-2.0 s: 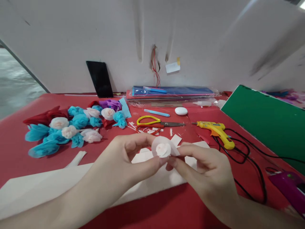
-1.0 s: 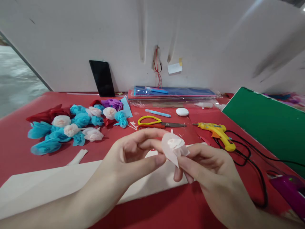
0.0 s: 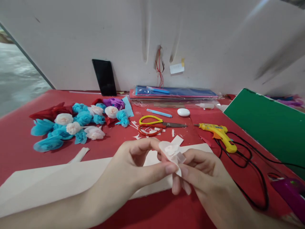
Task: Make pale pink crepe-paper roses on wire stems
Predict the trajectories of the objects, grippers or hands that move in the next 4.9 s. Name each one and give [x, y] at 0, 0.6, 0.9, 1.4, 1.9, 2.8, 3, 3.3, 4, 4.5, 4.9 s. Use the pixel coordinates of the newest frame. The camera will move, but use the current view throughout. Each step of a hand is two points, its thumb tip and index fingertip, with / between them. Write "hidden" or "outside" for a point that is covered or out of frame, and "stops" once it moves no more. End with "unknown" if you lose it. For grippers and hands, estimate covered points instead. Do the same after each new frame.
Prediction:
pale pink crepe-paper rose on wire stem: [172, 153] [171, 152] [172, 155] [171, 153] [171, 154] [169, 158] [170, 157] [170, 159] [172, 157] [172, 164] [172, 164]
left hand: [193, 169]/[179, 166] [185, 167]/[164, 167] [186, 169]/[167, 173] [189, 164]/[173, 171] [188, 164]/[171, 169] [177, 172]/[168, 167] [185, 169]/[171, 167] [186, 171]/[168, 173] [167, 156]/[163, 165] unknown
right hand: [162, 174]/[179, 181] [161, 180]/[172, 175] [161, 174]/[170, 181] [164, 180]/[172, 184] [158, 174]/[168, 180] [161, 177]/[173, 187] [162, 162]/[176, 181] [170, 165]/[170, 179] [171, 165]/[182, 182] [170, 166]/[174, 182] [173, 170]/[177, 187]

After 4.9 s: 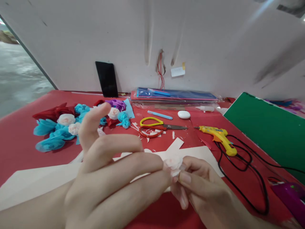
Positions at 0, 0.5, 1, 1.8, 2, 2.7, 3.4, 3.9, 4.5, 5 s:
pale pink crepe-paper rose on wire stem: [174, 165] [181, 166] [178, 158] [177, 173] [181, 185] [181, 205] [170, 193] [168, 173] [170, 164] [174, 158]
right hand: [175, 172]/[178, 188] [181, 173]/[182, 188] [177, 160]/[179, 176] [168, 176]/[175, 205] [168, 185]/[176, 220] [183, 193]/[168, 200] [174, 185]/[177, 199] [166, 170]/[175, 194] [170, 168]/[184, 198] [180, 162]/[182, 183]

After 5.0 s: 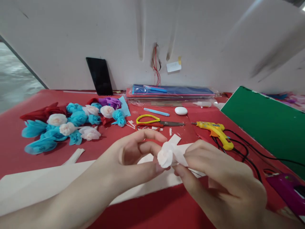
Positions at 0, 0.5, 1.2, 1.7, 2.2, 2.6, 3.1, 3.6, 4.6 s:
pale pink crepe-paper rose on wire stem: [167, 156] [166, 158] [167, 149] [158, 164] [154, 171] [152, 176] [156, 170] [153, 178] [158, 183]
left hand: [173, 171]/[170, 151] [172, 165]/[167, 145] [165, 167]/[165, 134] [167, 155]/[168, 135] [162, 178]/[168, 148] [157, 180]/[173, 162] [161, 174]/[172, 159] [144, 166]/[164, 182] [141, 167]/[153, 184]
right hand: [174, 160]/[175, 182] [185, 153]/[175, 172] [177, 153]/[175, 172] [170, 165]/[165, 185] [168, 171]/[162, 188] [166, 176]/[160, 198] [168, 166]/[162, 184] [165, 159]/[160, 170] [155, 177]/[156, 184]

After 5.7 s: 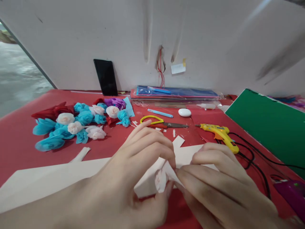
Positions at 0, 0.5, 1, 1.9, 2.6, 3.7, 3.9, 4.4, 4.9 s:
pale pink crepe-paper rose on wire stem: [163, 177] [161, 183] [161, 177] [162, 183] [157, 181] [159, 196] [160, 195] [163, 197] [162, 201]
left hand: [160, 173]/[174, 176] [155, 176]/[165, 193] [155, 173]/[161, 188] [154, 178]/[161, 191] [152, 172]/[160, 186] [155, 157]/[162, 172] [164, 170]/[171, 188] [152, 174]/[157, 194] [153, 183]/[152, 198]
right hand: [186, 169]/[174, 182] [183, 177]/[175, 196] [178, 175]/[173, 201] [171, 184]/[175, 205] [169, 179]/[166, 204] [164, 187]/[153, 211] [165, 181]/[159, 211] [170, 186]/[163, 212] [169, 183]/[163, 207]

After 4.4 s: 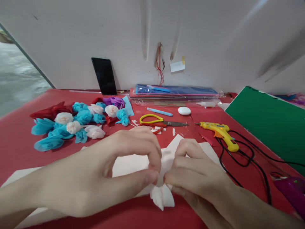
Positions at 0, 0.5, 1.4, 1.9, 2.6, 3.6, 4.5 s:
pale pink crepe-paper rose on wire stem: [162, 196] [161, 199] [161, 187] [160, 182] [171, 152] [171, 160] [170, 163]
left hand: [151, 173]/[155, 192] [152, 182]/[150, 197] [150, 189]/[160, 188] [153, 176]/[160, 182] [167, 158]/[156, 165] [158, 159]/[159, 166] unknown
right hand: [169, 184]/[162, 211] [168, 182]/[161, 206] [173, 176]/[168, 191] [173, 172]/[173, 202] [165, 155]/[161, 179] [162, 164]/[147, 182] [160, 172]/[149, 188]

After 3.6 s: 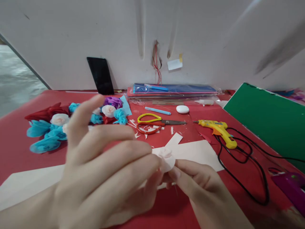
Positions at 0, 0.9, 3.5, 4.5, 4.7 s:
right hand: [158, 163]/[142, 182] [153, 172]/[143, 188] [155, 167]/[164, 193] [148, 176]/[163, 188] [146, 180]/[164, 191]

